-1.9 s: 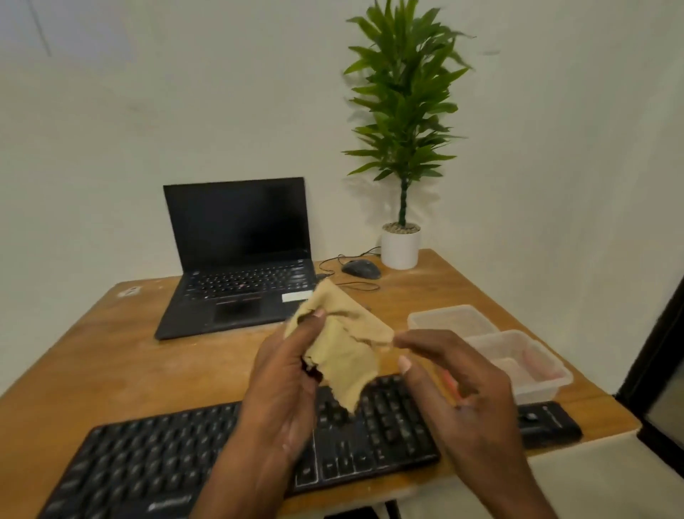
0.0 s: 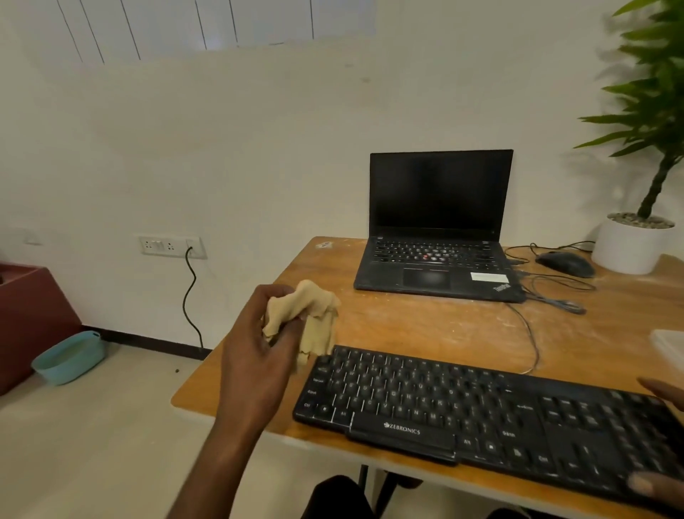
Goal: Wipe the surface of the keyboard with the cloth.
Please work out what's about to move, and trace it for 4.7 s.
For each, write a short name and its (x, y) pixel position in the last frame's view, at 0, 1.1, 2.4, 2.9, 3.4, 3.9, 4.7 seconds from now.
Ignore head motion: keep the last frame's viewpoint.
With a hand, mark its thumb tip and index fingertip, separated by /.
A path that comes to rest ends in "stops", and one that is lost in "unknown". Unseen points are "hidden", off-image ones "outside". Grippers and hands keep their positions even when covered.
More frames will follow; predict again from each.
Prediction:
beige cleaning cloth: (305, 316) (357, 349) hidden hidden (378, 351) (341, 355) (376, 362)
left hand: (305, 313)/(304, 300) (343, 329)/(363, 328) unknown

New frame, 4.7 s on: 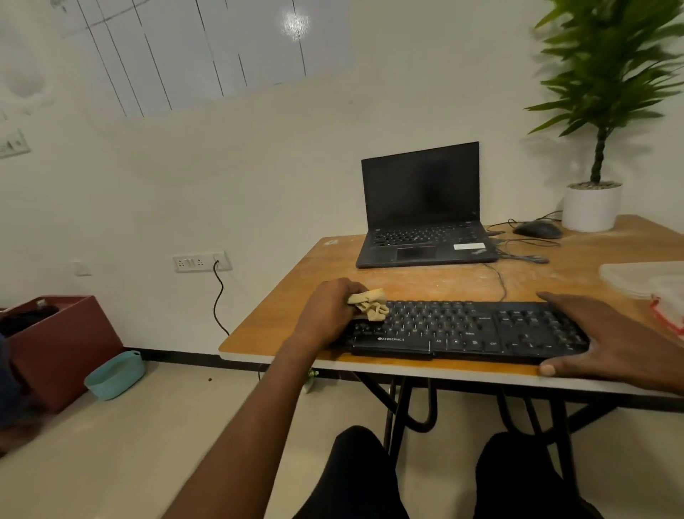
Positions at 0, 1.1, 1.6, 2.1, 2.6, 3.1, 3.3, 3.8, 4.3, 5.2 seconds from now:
beige cleaning cloth: (370, 304) (364, 308) (334, 307) (331, 299) (346, 297) (328, 311) (341, 308) (316, 316) (334, 320) (348, 330)
left hand: (358, 306)/(368, 295) (355, 313)/(361, 302) (326, 313)/(333, 302) (322, 307)/(327, 296) (333, 299)/(343, 290) (322, 318)/(327, 306) (337, 314)/(341, 302) (309, 326)/(314, 315) (320, 325)/(332, 314) (321, 333)/(344, 312)

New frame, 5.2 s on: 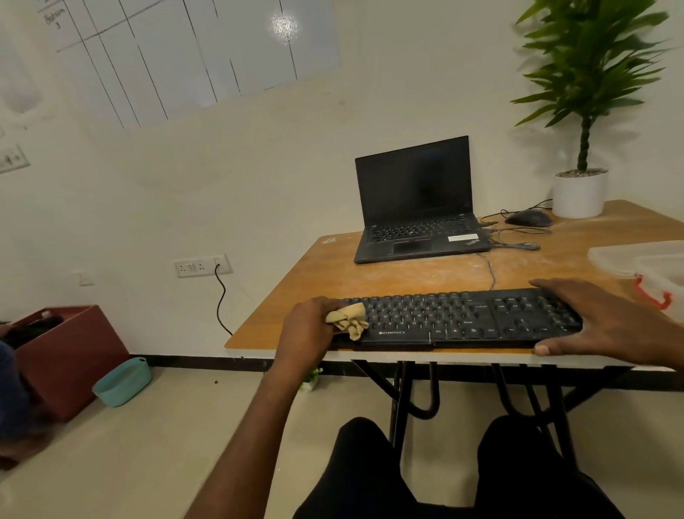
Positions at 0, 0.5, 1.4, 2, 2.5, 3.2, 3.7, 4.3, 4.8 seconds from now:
beige cleaning cloth: (349, 320) (358, 322) (323, 318) (327, 324) (335, 321) (317, 314) (332, 298) (360, 291) (378, 288)
left hand: (323, 324)/(344, 303) (332, 324)/(354, 306) (308, 324)/(321, 309) (306, 331)/(324, 313) (312, 327)/(330, 309) (304, 320)/(316, 307) (322, 302)/(327, 288) (343, 293)/(356, 282) (364, 291)/(375, 279)

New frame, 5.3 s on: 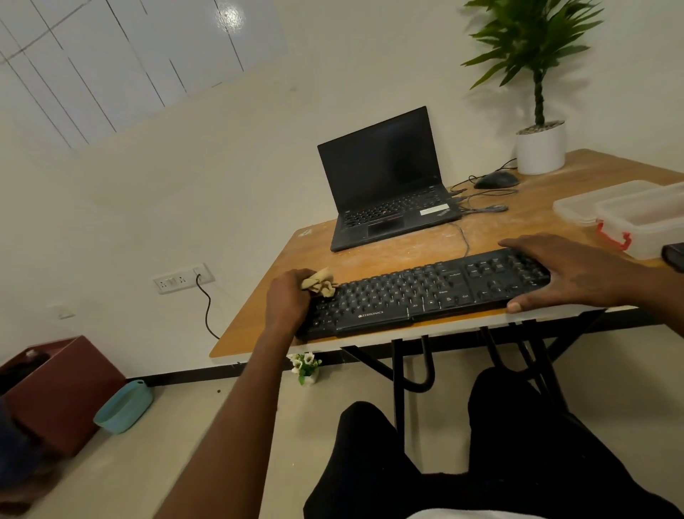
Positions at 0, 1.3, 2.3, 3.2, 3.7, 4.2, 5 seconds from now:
beige cleaning cloth: (320, 282) (336, 277) (330, 282) (312, 287) (333, 284) (348, 284) (320, 292)
left hand: (307, 287)/(316, 275) (323, 283)/(333, 267) (312, 288)/(327, 277) (303, 294)/(309, 282) (314, 288)/(329, 274) (331, 286)/(345, 274) (306, 296)/(317, 282)

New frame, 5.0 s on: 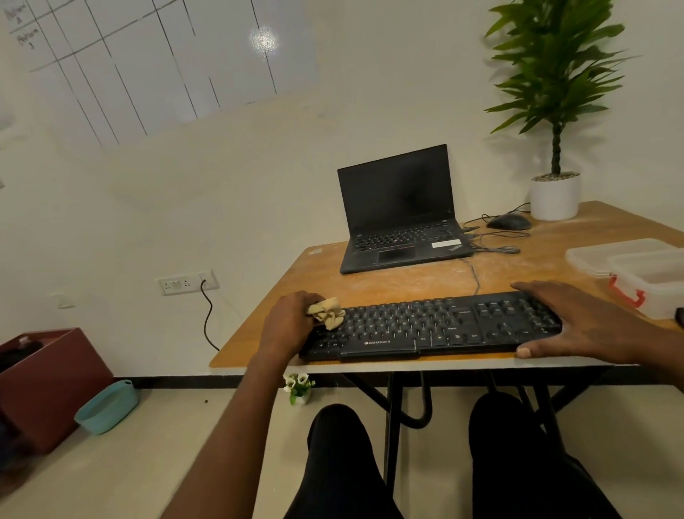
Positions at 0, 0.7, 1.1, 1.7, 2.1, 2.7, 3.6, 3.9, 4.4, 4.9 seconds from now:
beige cleaning cloth: (327, 312) (327, 313) (330, 314) (327, 313) (338, 315) (349, 318) (322, 332) (352, 330) (316, 336) (400, 337)
left hand: (313, 316)/(325, 303) (311, 316)/(325, 303) (310, 317)/(325, 303) (309, 318)/(322, 302) (317, 322)/(335, 306) (325, 327)/(347, 309) (299, 342)/(319, 324) (330, 336)/(348, 317) (291, 342)/(311, 323) (373, 341)/(396, 322)

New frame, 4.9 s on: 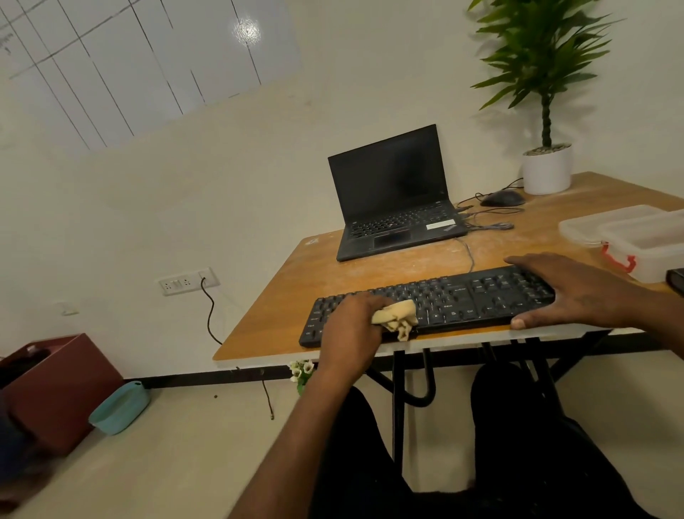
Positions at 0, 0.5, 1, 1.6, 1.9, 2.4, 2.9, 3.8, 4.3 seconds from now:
beige cleaning cloth: (398, 318) (375, 318) (347, 317) (340, 307) (378, 298) (349, 300) (357, 293) (373, 280) (362, 282)
left hand: (371, 323)/(393, 304) (352, 322)/(371, 301) (324, 323)/(342, 300) (320, 315)/(337, 296) (360, 304)/(378, 285) (329, 307)/(344, 289) (339, 298)/(354, 285) (365, 284)/(373, 272) (350, 285)/(360, 274)

